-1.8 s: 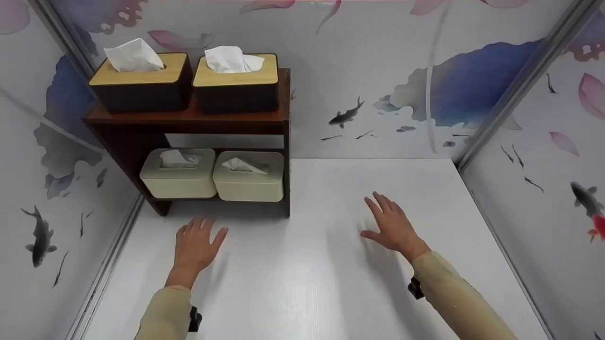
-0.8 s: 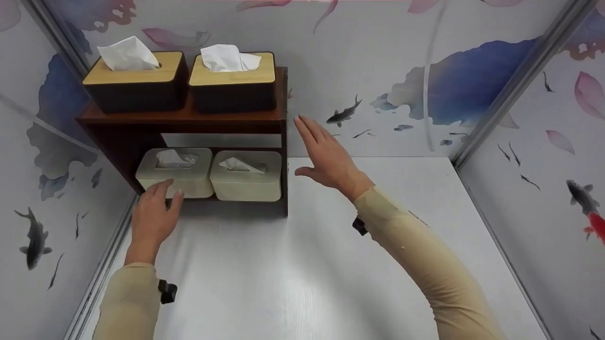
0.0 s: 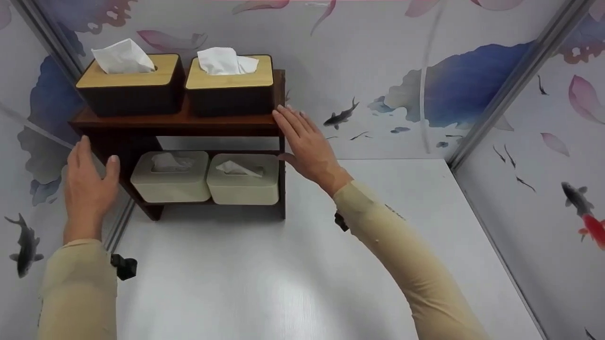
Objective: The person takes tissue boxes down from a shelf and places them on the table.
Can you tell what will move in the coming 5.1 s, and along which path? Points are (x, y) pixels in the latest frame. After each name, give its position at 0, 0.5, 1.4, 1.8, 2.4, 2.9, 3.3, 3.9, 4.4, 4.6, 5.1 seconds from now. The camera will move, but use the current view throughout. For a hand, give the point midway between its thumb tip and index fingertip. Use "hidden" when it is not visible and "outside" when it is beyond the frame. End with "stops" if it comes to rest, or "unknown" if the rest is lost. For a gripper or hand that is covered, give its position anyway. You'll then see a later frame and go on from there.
brown wooden shelf: (190, 138) (190, 138) (195, 137) (207, 137) (232, 139) (254, 140) (270, 141) (286, 141) stops
black tissue box with wooden lid: (231, 85) (231, 85) (238, 84) (252, 84) (280, 86) (306, 88) (321, 90) (340, 89) stops
black tissue box with wooden lid: (130, 85) (130, 85) (138, 84) (151, 85) (179, 87) (202, 89) (220, 90) (239, 90) stops
left hand: (105, 148) (94, 131) (105, 129) (118, 132) (147, 135) (172, 137) (189, 137) (205, 139) (205, 139) (206, 138) (214, 137)
right hand: (281, 137) (280, 136) (292, 127) (306, 128) (330, 130) (350, 133) (365, 135) (382, 135) stops

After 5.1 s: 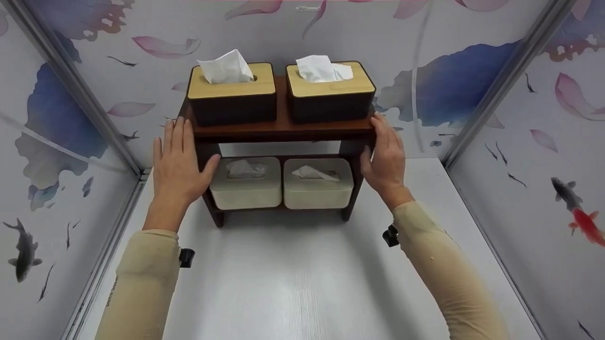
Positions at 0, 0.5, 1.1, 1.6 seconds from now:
right hand: (375, 134) (372, 135) (350, 96) (322, 75)

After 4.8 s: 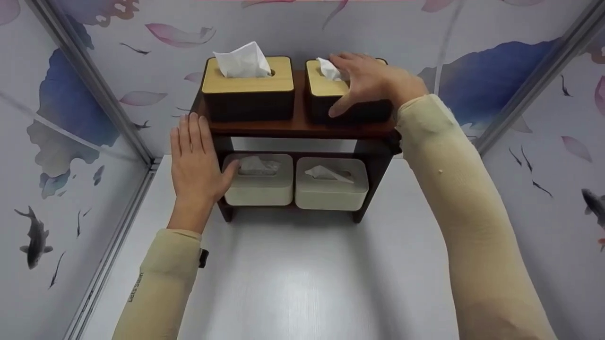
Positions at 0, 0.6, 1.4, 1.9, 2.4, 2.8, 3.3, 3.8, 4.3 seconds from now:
black tissue box with wooden lid: (350, 91) (353, 93) (361, 107) (361, 129) (365, 150) (373, 171) (380, 198) (391, 222) (414, 230)
right hand: (334, 87) (338, 90) (343, 107) (342, 134) (348, 160) (354, 184) (365, 208) (377, 228) (399, 233)

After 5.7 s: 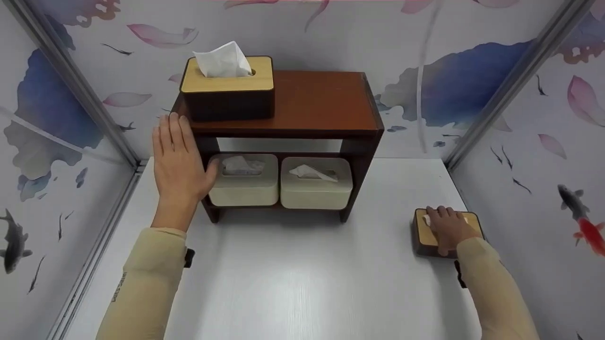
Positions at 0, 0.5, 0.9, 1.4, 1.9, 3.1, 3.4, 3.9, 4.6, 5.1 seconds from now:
right hand: (436, 229) (434, 229) (435, 219) (436, 218) (434, 228) (383, 222) (362, 231) (320, 227) (277, 169) (269, 119)

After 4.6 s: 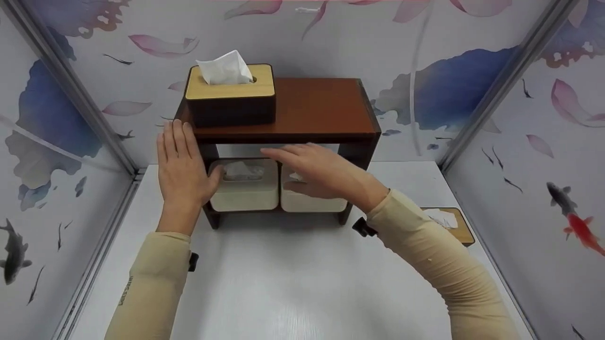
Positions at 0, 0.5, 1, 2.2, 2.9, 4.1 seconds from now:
right hand: (280, 172) (272, 124) (264, 102) (241, 82) (231, 86) (235, 99)

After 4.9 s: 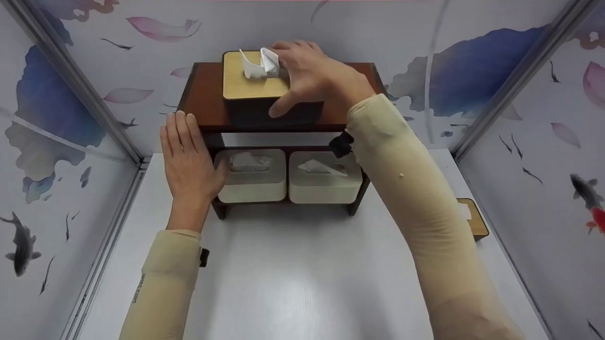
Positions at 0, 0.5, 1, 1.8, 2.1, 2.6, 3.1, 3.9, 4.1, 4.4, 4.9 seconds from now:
black tissue box with wooden lid: (274, 88) (290, 105) (289, 123) (293, 159) (293, 179) (297, 204) (312, 221) (335, 234) (343, 235) (356, 235) (375, 236)
right hand: (271, 89) (285, 104) (288, 124) (292, 164) (294, 182) (300, 209) (312, 223) (334, 237) (342, 236) (355, 237) (373, 237)

